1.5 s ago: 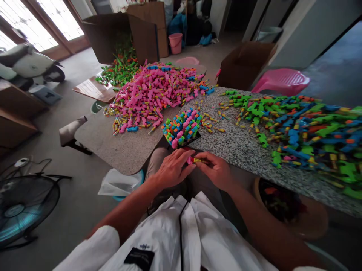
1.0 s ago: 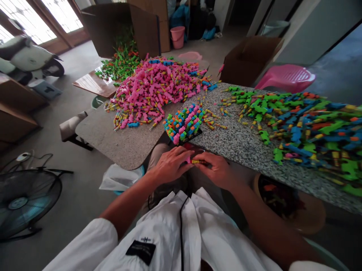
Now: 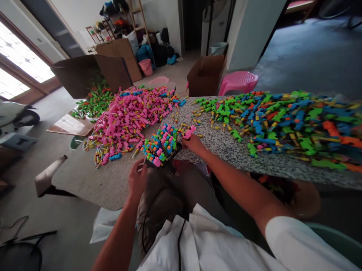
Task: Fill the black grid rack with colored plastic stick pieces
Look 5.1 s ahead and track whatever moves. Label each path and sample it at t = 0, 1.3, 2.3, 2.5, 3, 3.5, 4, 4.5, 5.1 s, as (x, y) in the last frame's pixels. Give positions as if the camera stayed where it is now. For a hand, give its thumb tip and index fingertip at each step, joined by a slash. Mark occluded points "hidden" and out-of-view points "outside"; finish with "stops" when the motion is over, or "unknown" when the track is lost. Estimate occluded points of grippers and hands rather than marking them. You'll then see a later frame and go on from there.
pink plastic stick piece: (189, 132) (187, 123) (155, 169) (155, 170) (160, 172) (172, 159) (175, 159) (176, 159) (190, 136)
left hand: (146, 164)/(144, 159) (133, 166)/(132, 162) (139, 155)/(148, 163) (139, 156)/(147, 165) (141, 158)/(151, 167) (167, 160)/(174, 159) (183, 170)/(185, 170) (183, 170)/(184, 167) (171, 174)/(171, 169)
right hand: (182, 140)/(183, 143) (184, 126)/(187, 130) (161, 180)/(160, 173) (161, 180)/(160, 174) (164, 185)/(163, 181) (178, 171)/(178, 170) (184, 172)/(182, 170) (185, 174)/(180, 169) (186, 147)/(186, 148)

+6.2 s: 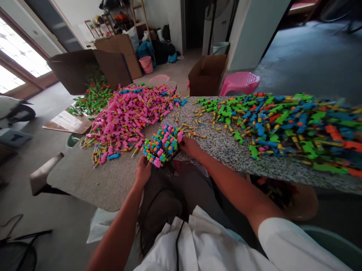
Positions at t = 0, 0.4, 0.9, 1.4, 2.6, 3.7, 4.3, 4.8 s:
left hand: (154, 159)/(152, 155) (156, 160)/(155, 156) (155, 160)/(155, 154) (154, 160)/(153, 154) (135, 154)/(134, 153) (130, 156)/(127, 153) stops
right hand: (181, 144)/(180, 144) (179, 144)/(180, 145) (177, 143)/(178, 145) (177, 142)/(177, 135) (199, 140)/(198, 137) (237, 118)/(238, 119) (199, 140)/(200, 142) (242, 120)/(243, 121)

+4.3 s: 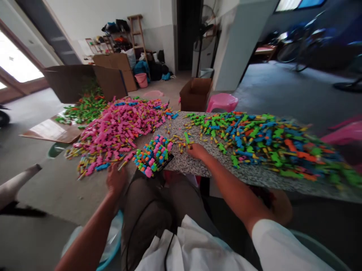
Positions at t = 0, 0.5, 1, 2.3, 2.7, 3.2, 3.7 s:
blue plastic stick piece: hidden hidden (224, 126) (174, 148) stops
right hand: (189, 151)/(189, 153) (224, 134)/(226, 134) (216, 136)/(217, 138) (170, 153)/(173, 156) (170, 153)/(172, 155) (171, 155)/(172, 155) (171, 156)/(172, 156)

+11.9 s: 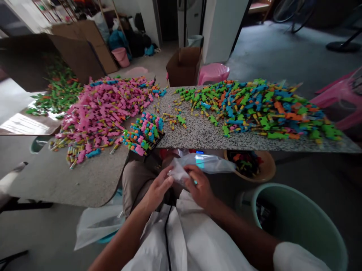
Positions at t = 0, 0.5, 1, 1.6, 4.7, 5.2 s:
clear plastic bag: (195, 166) (145, 174) (158, 182) (172, 182) (131, 179) (137, 175)
left hand: (173, 178)/(174, 169) (130, 183)/(131, 176) (130, 182)/(124, 171) (155, 181)/(146, 166) (117, 179)/(118, 182) unknown
right hand: (187, 178)/(186, 180) (176, 168)/(175, 159) (182, 168)/(184, 166) (204, 175)/(204, 175) unknown

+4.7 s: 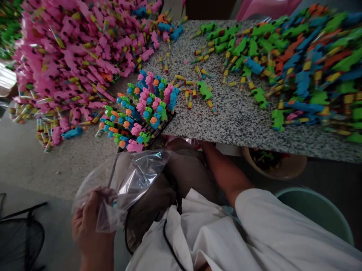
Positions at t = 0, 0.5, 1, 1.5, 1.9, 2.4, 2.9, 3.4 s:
clear plastic bag: (122, 187) (129, 188) (139, 189) (243, 237) (225, 223) (206, 211) (141, 200) (179, 213)

